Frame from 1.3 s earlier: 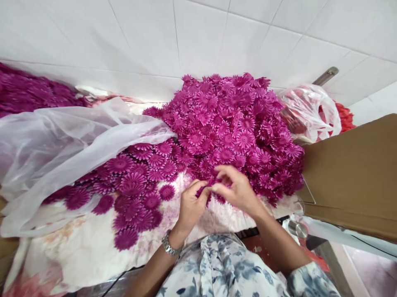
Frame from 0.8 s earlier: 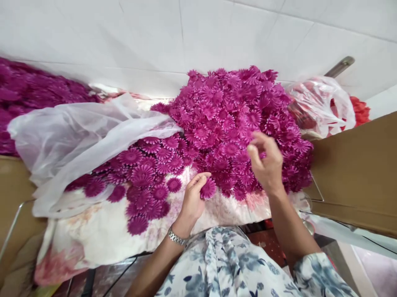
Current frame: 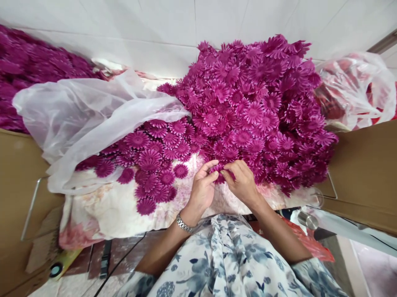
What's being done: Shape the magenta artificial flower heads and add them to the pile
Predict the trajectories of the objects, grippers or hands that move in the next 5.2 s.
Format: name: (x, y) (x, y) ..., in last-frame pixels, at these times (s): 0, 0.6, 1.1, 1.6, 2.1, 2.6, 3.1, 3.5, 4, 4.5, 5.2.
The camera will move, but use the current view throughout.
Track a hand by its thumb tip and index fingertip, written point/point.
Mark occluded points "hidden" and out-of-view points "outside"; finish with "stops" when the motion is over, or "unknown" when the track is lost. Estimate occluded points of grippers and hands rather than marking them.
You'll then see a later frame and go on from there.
stack of magenta artificial flower heads: (218, 172) (219, 173) (218, 170) (227, 172) (224, 170) (224, 175) (220, 173) (224, 176) (223, 175) (218, 173) (213, 170)
left hand: (220, 174)/(218, 163) (220, 173)/(220, 164) (217, 170)/(214, 161) (229, 174)/(228, 165) (223, 171)/(223, 164) (225, 176)/(225, 166) (220, 172)/(219, 165) (224, 176)/(225, 170) (225, 173)/(226, 168) (221, 173)/(220, 168) (211, 167)/(209, 166)
right hand: (224, 171)/(223, 172) (220, 174)/(222, 174) (272, 150)/(272, 150) (227, 174)/(231, 177) (236, 172)/(240, 169) (229, 174)/(228, 175) (257, 160)/(261, 153) (233, 169)/(231, 171) (226, 174)/(226, 174) (222, 174)/(221, 174) (251, 155)/(261, 143)

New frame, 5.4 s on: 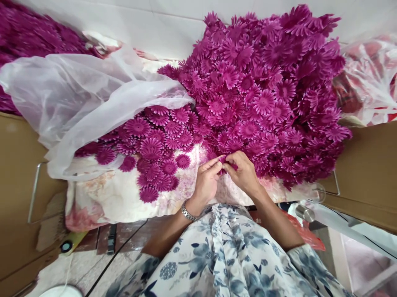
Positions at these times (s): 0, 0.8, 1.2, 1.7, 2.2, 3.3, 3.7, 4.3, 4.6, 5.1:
left hand: (224, 163)/(224, 157) (224, 163)/(224, 160) (220, 160)/(220, 157) (219, 164)/(219, 160) (224, 160)/(224, 154) (220, 163)/(220, 157) (217, 161)/(218, 155) (215, 162)/(215, 156) (221, 167)/(221, 159) (220, 164)/(220, 156)
right hand: (226, 164)/(226, 164) (225, 164)/(225, 167) (238, 155)/(244, 147) (233, 158)/(229, 160) (237, 159)/(240, 156) (234, 160)/(233, 163) (227, 163)/(227, 159) (237, 158)/(243, 146) (219, 166)/(221, 170) (226, 165)/(228, 162)

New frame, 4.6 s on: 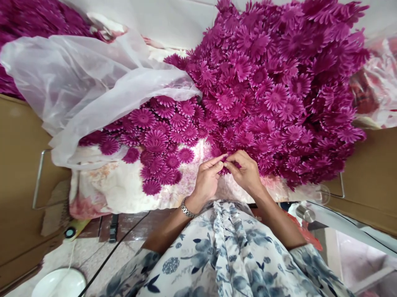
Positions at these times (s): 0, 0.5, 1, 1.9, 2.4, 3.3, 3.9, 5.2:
stack of magenta artificial flower heads: (225, 165) (225, 160) (220, 160) (227, 157) (226, 160) (224, 157) (226, 161) (221, 157)
left hand: (226, 163)/(226, 155) (225, 160)/(225, 152) (220, 159)/(218, 152) (225, 157)/(226, 149) (227, 160)/(227, 154) (226, 164)/(222, 153) (228, 163)/(225, 164) (220, 158)/(213, 164)
right hand: (224, 162)/(225, 166) (231, 161)/(233, 158) (257, 150)/(260, 144) (238, 160)/(241, 154) (233, 159)/(230, 161) (229, 164)/(231, 161) (230, 160)/(228, 162) (256, 149)/(252, 146)

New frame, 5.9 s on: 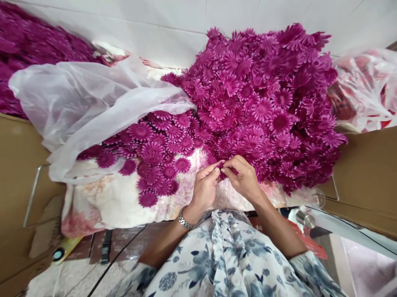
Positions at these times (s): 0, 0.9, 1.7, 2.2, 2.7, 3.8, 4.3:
stack of magenta artificial flower heads: (221, 170) (223, 170) (226, 171) (225, 171) (229, 170) (233, 174) (231, 174)
left hand: (223, 168)/(224, 164) (220, 170)/(219, 170) (231, 173)/(229, 169) (223, 162)/(222, 168) (223, 165)/(223, 165) (226, 175)/(234, 176) (234, 175)/(233, 174)
right hand: (223, 168)/(223, 172) (222, 172)/(224, 169) (231, 163)/(240, 178) (231, 170)/(234, 171) (238, 171)/(239, 171) (238, 172)/(236, 165) (235, 171)/(232, 166)

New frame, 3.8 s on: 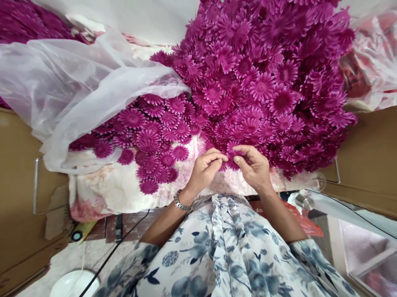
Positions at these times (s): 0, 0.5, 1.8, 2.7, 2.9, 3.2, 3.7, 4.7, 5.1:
stack of magenta artificial flower heads: (230, 159) (228, 160) (218, 157) (217, 166) (219, 164) (223, 164) (220, 161) stops
left hand: (222, 160)/(231, 162) (230, 161)/(230, 160) (214, 152)/(213, 158) (222, 161)/(220, 168) (222, 160)/(222, 165) (222, 158)/(224, 160) (213, 156)/(215, 159) (219, 162)/(216, 163) (222, 162)/(220, 164)
right hand: (235, 157)/(233, 150) (232, 157)/(229, 151) (235, 161)/(235, 158) (235, 157)/(238, 168) (235, 157)/(239, 169) (230, 162)/(231, 168) (225, 165)/(232, 167) (239, 157)/(240, 156) (224, 167)/(229, 165)

